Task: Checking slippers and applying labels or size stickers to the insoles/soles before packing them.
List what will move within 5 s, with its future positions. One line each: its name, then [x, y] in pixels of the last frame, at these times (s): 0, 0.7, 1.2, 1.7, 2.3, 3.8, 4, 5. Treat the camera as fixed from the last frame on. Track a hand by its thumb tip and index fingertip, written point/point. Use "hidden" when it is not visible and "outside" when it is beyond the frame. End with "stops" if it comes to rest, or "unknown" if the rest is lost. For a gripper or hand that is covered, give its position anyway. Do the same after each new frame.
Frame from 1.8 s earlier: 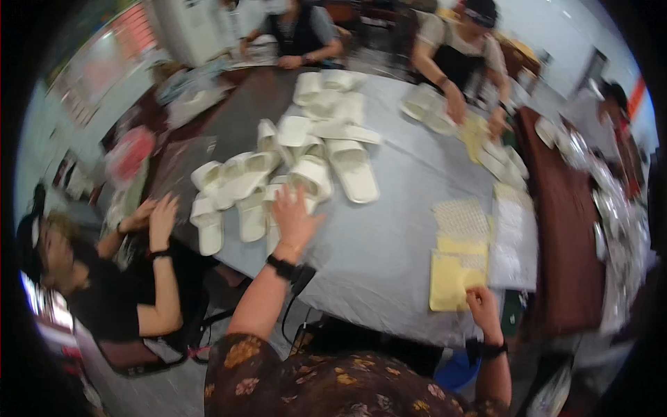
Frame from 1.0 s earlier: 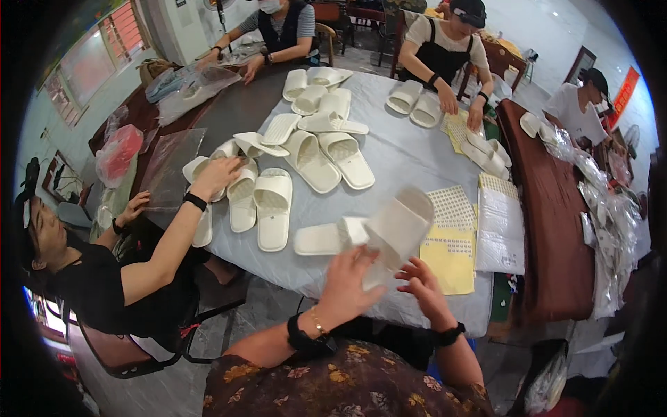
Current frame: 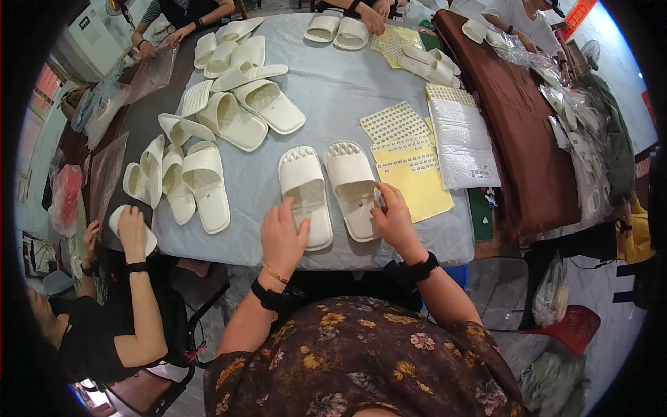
left hand: [307, 222]/[293, 199] [361, 229]/[364, 204] [362, 231]/[361, 202] stops
right hand: [374, 210]/[378, 185] [370, 220]/[371, 206] [407, 173]/[407, 166] [399, 157]/[399, 151] [395, 155]/[395, 153] [397, 155]/[394, 147] [396, 156]/[394, 149] [394, 155]/[393, 153]

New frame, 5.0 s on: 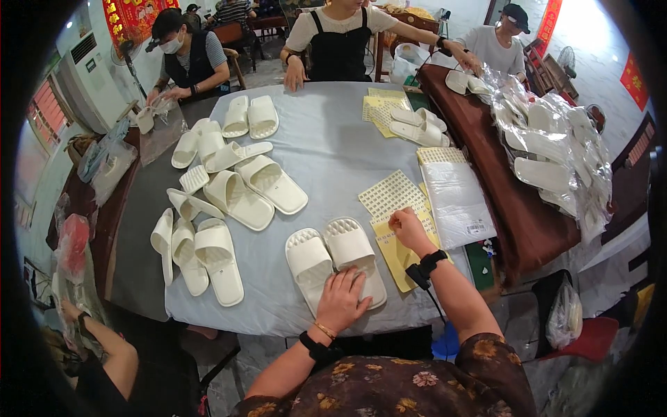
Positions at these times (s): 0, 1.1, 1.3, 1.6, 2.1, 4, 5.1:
right hand: [393, 223]/[392, 221] [393, 222]/[391, 219] [393, 224]/[390, 220] [391, 223]/[389, 221] [390, 223]/[388, 219] [369, 272]/[370, 269] [410, 277]/[410, 272]

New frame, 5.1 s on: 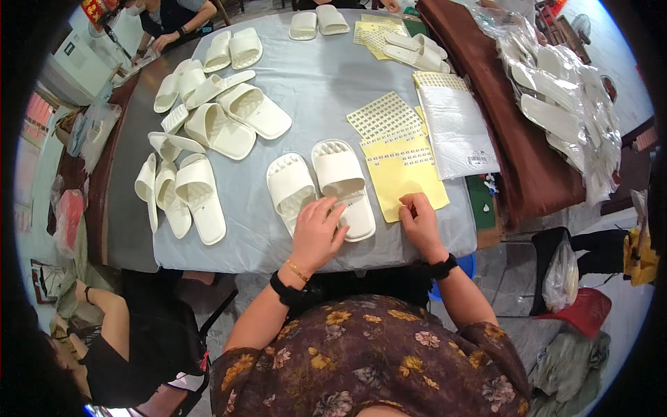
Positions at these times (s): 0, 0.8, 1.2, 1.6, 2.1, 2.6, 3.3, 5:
white slipper with bumpy insole: [343, 189] [284, 180] [269, 185] [250, 153] [233, 150] stops
white slipper with bumpy insole: [294, 196] [313, 188] [312, 196] [205, 156] [182, 157] stops
large cream slipper: hidden hidden hidden hidden hidden hidden [514, 109] [482, 123]
yellow size sticker sheet: [404, 175] [404, 175] [404, 175] [404, 175] [404, 175] [409, 174] [388, 196] [417, 201]
left hand: [346, 229]/[343, 206] [280, 197]/[291, 179] [276, 210]/[284, 188] [258, 173]/[237, 155] [277, 207]/[266, 185] [308, 233]/[300, 211] [367, 237]/[365, 209] [338, 249]/[338, 227]
right hand: [404, 207]/[405, 203] [406, 208]/[406, 202] [409, 207]/[408, 203] [408, 206]/[407, 203] [408, 206]/[406, 200] [402, 217]/[408, 194] [396, 187]/[400, 165] [501, 127]/[499, 115]

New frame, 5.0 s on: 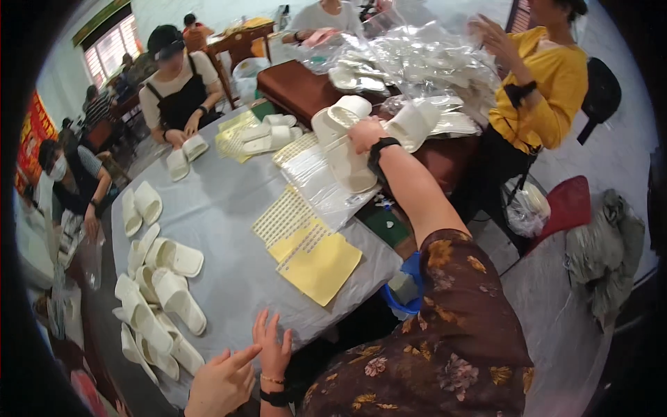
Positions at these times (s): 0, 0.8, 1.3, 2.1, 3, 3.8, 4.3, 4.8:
large cream slipper: [346, 158] [241, 257] [236, 316] [236, 296] stops
large cream slipper: [343, 117] [239, 192] [277, 285] [283, 291] stops
white slipper with textured sole: hidden hidden hidden [426, 120] [436, 136] [438, 124] stops
left hand: [290, 333]/[279, 317] [299, 310]/[252, 293] [229, 299]/[206, 292] [278, 315]/[249, 300] stops
right hand: [364, 148]/[359, 139] [270, 212]/[259, 209] [265, 295]/[258, 283] [464, 140]/[463, 139] [401, 175]/[428, 140] [465, 147]/[473, 143] [488, 129]/[495, 126] [485, 139]/[489, 137]

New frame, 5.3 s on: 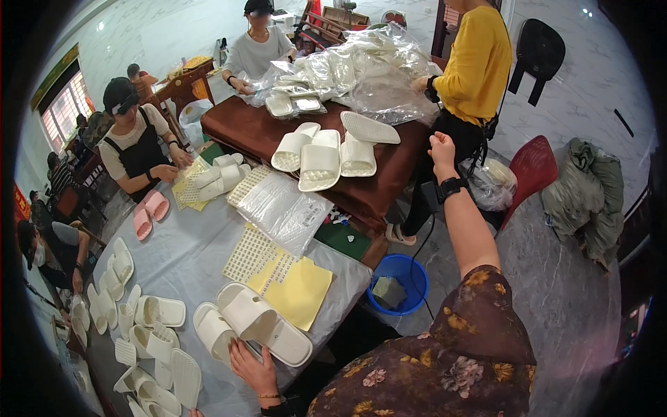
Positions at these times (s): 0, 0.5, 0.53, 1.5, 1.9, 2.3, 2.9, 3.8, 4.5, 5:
bunch of clear plastic bags: [388, 88] [388, 88] [388, 88] [331, 103] [325, 115] [254, 176] [154, 242] [126, 340] hidden outside
left hand: [266, 349]/[237, 341] [265, 350]/[238, 342] [265, 350]/[238, 342] [265, 354]/[239, 345] [265, 357]/[240, 345] [241, 359]/[217, 347] [135, 323]/[96, 258] [96, 369]/[96, 367] unknown
right hand: [431, 136]/[433, 133] [433, 134]/[434, 134] [433, 134]/[434, 135] [383, 89]/[380, 91] [423, 103]/[390, 93] [323, 143]/[309, 141] [229, 219]/[225, 199] [167, 324]/[121, 280] [275, 244]/[265, 236] [292, 252]/[282, 245]

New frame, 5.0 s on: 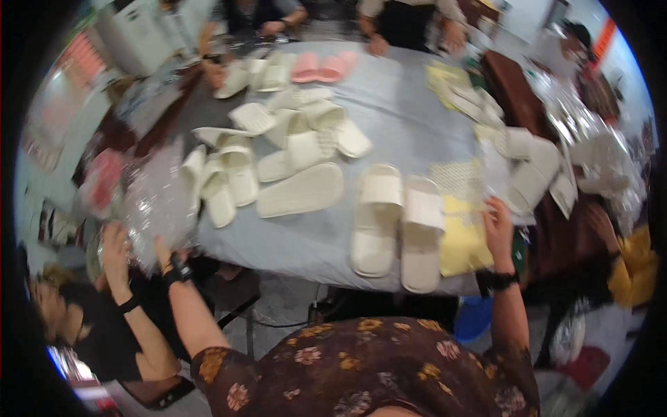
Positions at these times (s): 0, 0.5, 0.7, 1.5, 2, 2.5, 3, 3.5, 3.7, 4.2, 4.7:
large cream slipper: [376, 220] [376, 220] [376, 220] [376, 220] [376, 220] [376, 220] [376, 220] [376, 220] [376, 220] [372, 204] [398, 203]
large cream slipper: [421, 234] [421, 234] [421, 234] [421, 234] [421, 234] [421, 234] [421, 234] [421, 234] [421, 234] [420, 218] [410, 212]
bunch of clear plastic bags: [159, 206] [164, 207] [175, 202] stops
left hand: [156, 231]/[170, 230] [159, 257]/[166, 261] [203, 249]/[194, 241] [408, 259]/[406, 233] [409, 259]/[411, 233] [412, 260]/[413, 235] [414, 260]/[414, 236] [412, 259]/[412, 235] [410, 257]/[410, 233] [414, 230]/[407, 214] [392, 212]/[396, 198]
right hand: [487, 214]/[487, 203] [448, 238]/[453, 230] [436, 237]/[443, 234] [432, 233]/[432, 230] [421, 235]/[422, 234] [429, 230]/[430, 229] [423, 231]/[423, 225] [421, 228]/[424, 221] [423, 231]/[426, 221] [442, 234]/[441, 229] [443, 234]/[442, 230]

